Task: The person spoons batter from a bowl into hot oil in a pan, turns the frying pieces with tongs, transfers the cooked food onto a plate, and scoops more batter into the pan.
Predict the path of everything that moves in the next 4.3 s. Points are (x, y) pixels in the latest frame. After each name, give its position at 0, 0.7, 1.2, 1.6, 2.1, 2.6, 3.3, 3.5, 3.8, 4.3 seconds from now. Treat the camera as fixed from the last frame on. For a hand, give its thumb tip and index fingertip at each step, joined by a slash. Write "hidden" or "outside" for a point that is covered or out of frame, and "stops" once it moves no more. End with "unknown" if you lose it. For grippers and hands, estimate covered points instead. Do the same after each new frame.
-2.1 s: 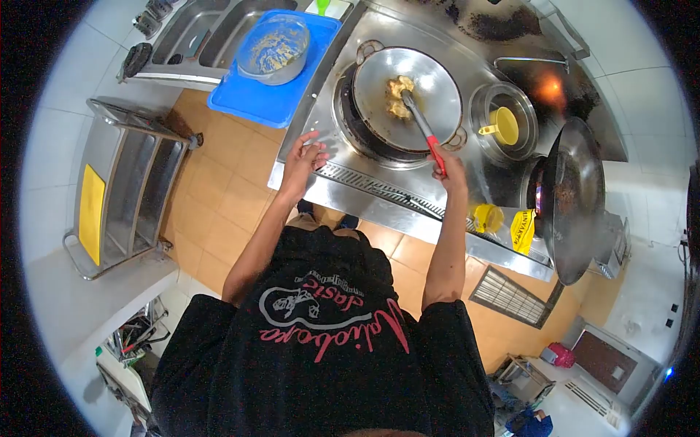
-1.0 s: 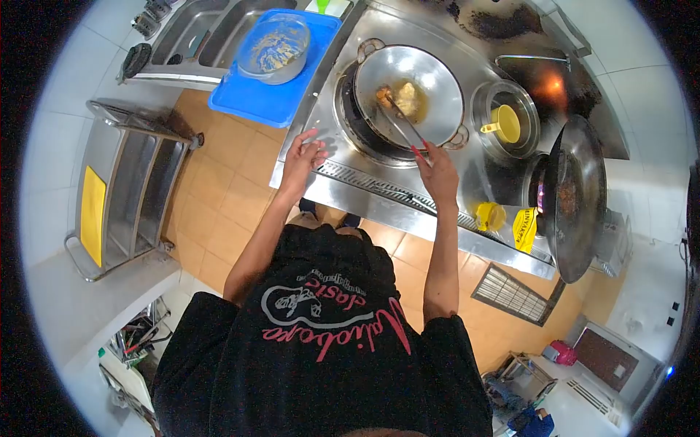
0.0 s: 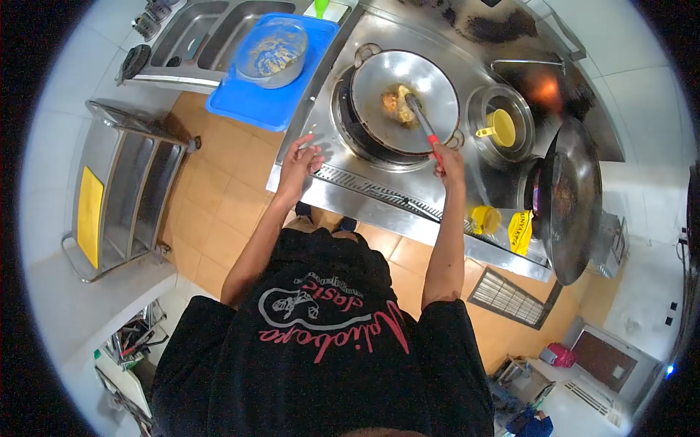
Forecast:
metal tongs with red handles: (425, 127) (427, 121) (419, 115) (429, 114) (429, 116) (429, 135) (414, 143) (408, 143) (407, 133) (425, 138)
golden fritter piece: (402, 93) (396, 90) (400, 88) (417, 89) (403, 96) stops
golden fritter piece: (406, 114) (406, 114) (406, 114) (406, 114) (406, 114) (403, 114) (398, 114) (390, 117) (387, 113) (405, 119)
right hand: (436, 139)/(432, 145) (432, 136)/(437, 136) (423, 131)/(431, 130) (431, 136)/(442, 129) (435, 140)/(446, 131) (441, 153)/(440, 154) (425, 170)/(431, 156) (422, 170)/(428, 155) (419, 156)/(427, 142) (437, 160)/(445, 149)

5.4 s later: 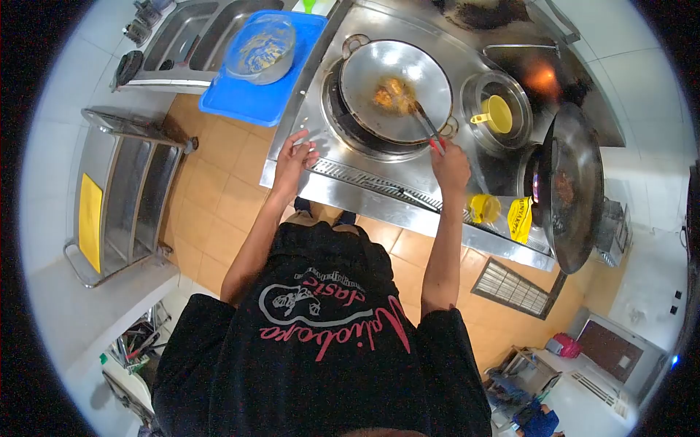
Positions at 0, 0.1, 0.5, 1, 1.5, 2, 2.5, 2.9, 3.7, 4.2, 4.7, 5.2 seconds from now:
metal tongs with red handles: (428, 126) (422, 124) (408, 103) (406, 113) (410, 114) (413, 115) (433, 126) (423, 125) (406, 119) (418, 109) (424, 110) (411, 117)
golden fritter piece: (401, 104) (398, 103) (401, 105) (401, 105) (401, 105) (401, 105) (401, 105) (393, 108) stops
left hand: (306, 141)/(307, 131) (309, 141)/(309, 131) (309, 143)/(309, 133) (309, 147)/(308, 137) (315, 145)/(313, 134) (321, 146)/(320, 135) (328, 153)/(328, 141) (321, 149)/(320, 138) (308, 141)/(309, 131) (306, 142)/(307, 132) (307, 144)/(308, 134) (313, 146)/(314, 135)
right hand: (433, 147)/(444, 139) (428, 144)/(439, 135) (417, 124)/(428, 113) (414, 136)/(426, 124) (420, 139)/(431, 126) (420, 141)/(431, 129) (438, 148)/(447, 137) (431, 146)/(442, 136) (415, 141)/(426, 131) (418, 131)/(433, 122) (425, 130)/(440, 121) (414, 136)/(427, 125)

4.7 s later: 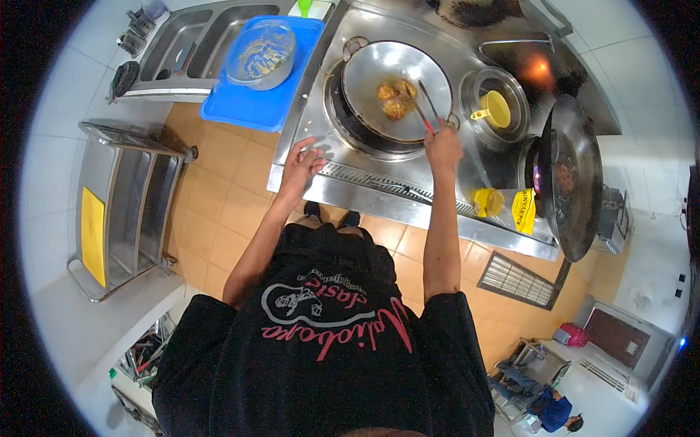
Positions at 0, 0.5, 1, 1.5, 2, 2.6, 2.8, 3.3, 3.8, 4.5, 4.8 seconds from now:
metal tongs with red handles: (427, 109) (415, 116) (416, 125) (425, 130) (422, 126) (428, 112) (426, 111) (430, 102) (429, 103) (412, 109) (415, 111)
golden fritter piece: (394, 108) (394, 108) (394, 108) (403, 104) (400, 102) (410, 98) (411, 101) (407, 104) stops
right hand: (429, 129)/(442, 119) (418, 134)/(430, 123) (426, 150)/(436, 138) (432, 149)/(441, 137) (432, 145)/(442, 135) (439, 131)/(448, 124) (437, 131)/(447, 125) (441, 122)/(451, 111) (438, 120)/(447, 108) (423, 126)/(430, 117) (425, 127)/(433, 123)

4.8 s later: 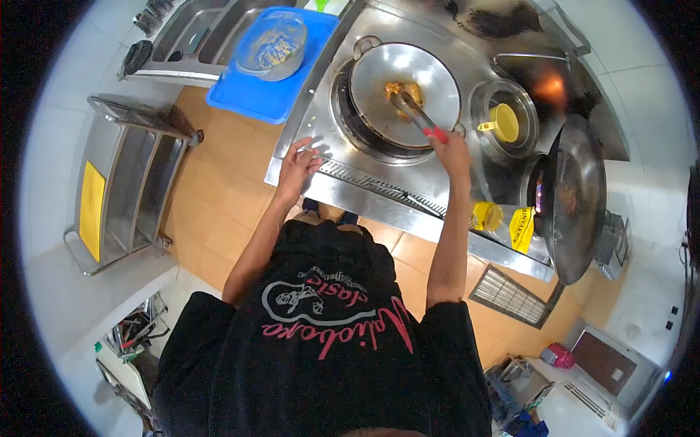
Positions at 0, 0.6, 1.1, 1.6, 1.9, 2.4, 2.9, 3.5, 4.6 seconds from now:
metal tongs with red handles: (420, 117) (409, 114) (404, 130) (416, 138) (416, 132) (406, 123) (411, 124) (432, 134) (421, 136)
golden fritter piece: (394, 88) (379, 89) (379, 98) (387, 103) (386, 100) (377, 93) (391, 93) stops
golden fritter piece: (405, 110) (405, 110) (405, 110) (405, 110) (405, 110) (405, 110) (405, 110) (404, 110) (389, 107)
right hand: (429, 134)/(438, 131) (422, 131)/(419, 133) (417, 157)/(428, 141) (425, 157)/(433, 158) (431, 142)/(425, 155) (423, 142)/(417, 146) (417, 141)/(421, 141) (443, 152)/(445, 156) (437, 154)/(432, 156)

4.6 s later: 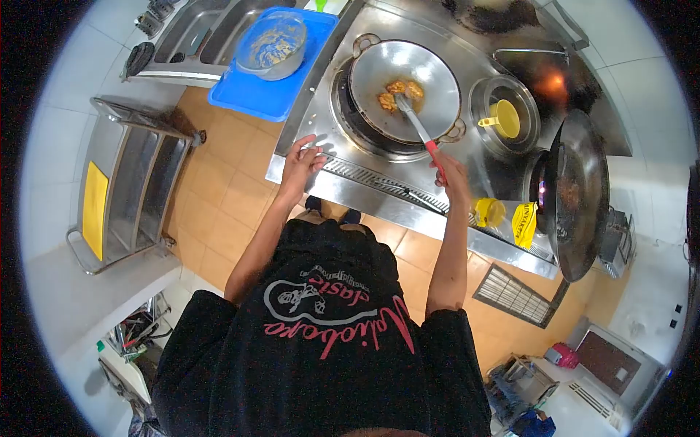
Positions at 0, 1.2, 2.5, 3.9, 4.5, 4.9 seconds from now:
metal tongs with red handles: (421, 131) (422, 130) (425, 137) (420, 139) (402, 176) (417, 210)
left hand: (314, 144)/(314, 135) (314, 143)/(314, 134) (336, 157)/(335, 147) (344, 153)/(346, 144) (366, 180)/(372, 178) (319, 181)/(323, 172)
right hand: (437, 149)/(432, 151) (442, 147)/(436, 151) (428, 160)/(436, 153) (422, 167)/(437, 159) (387, 205)/(410, 200) (398, 235)/(418, 231)

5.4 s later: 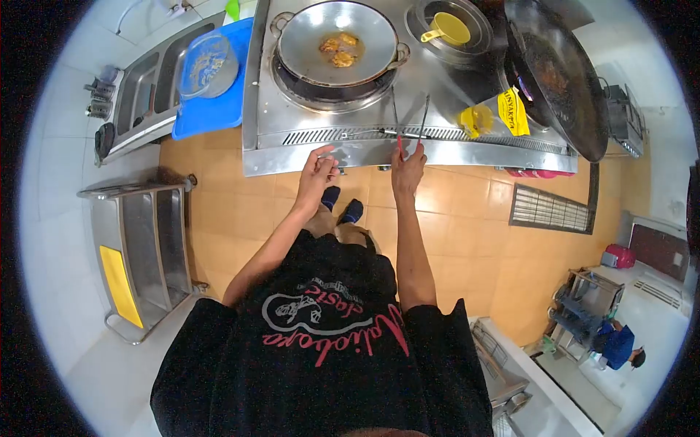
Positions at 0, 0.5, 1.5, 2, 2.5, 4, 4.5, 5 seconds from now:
metal tongs with red handles: (410, 126) (413, 120) (437, 153) (437, 153) hidden hidden hidden hidden
left hand: (331, 155)/(332, 146) (343, 145)/(345, 137) (490, 291)/(492, 287) (492, 368)/(493, 363) (484, 404)/(482, 402) outside (436, 434)/(440, 432) outside
right hand: (398, 146)/(420, 142) (399, 144)/(428, 141) (485, 319)/(494, 320) (482, 384)/(486, 387) (469, 416)/(470, 419) outside outside outside

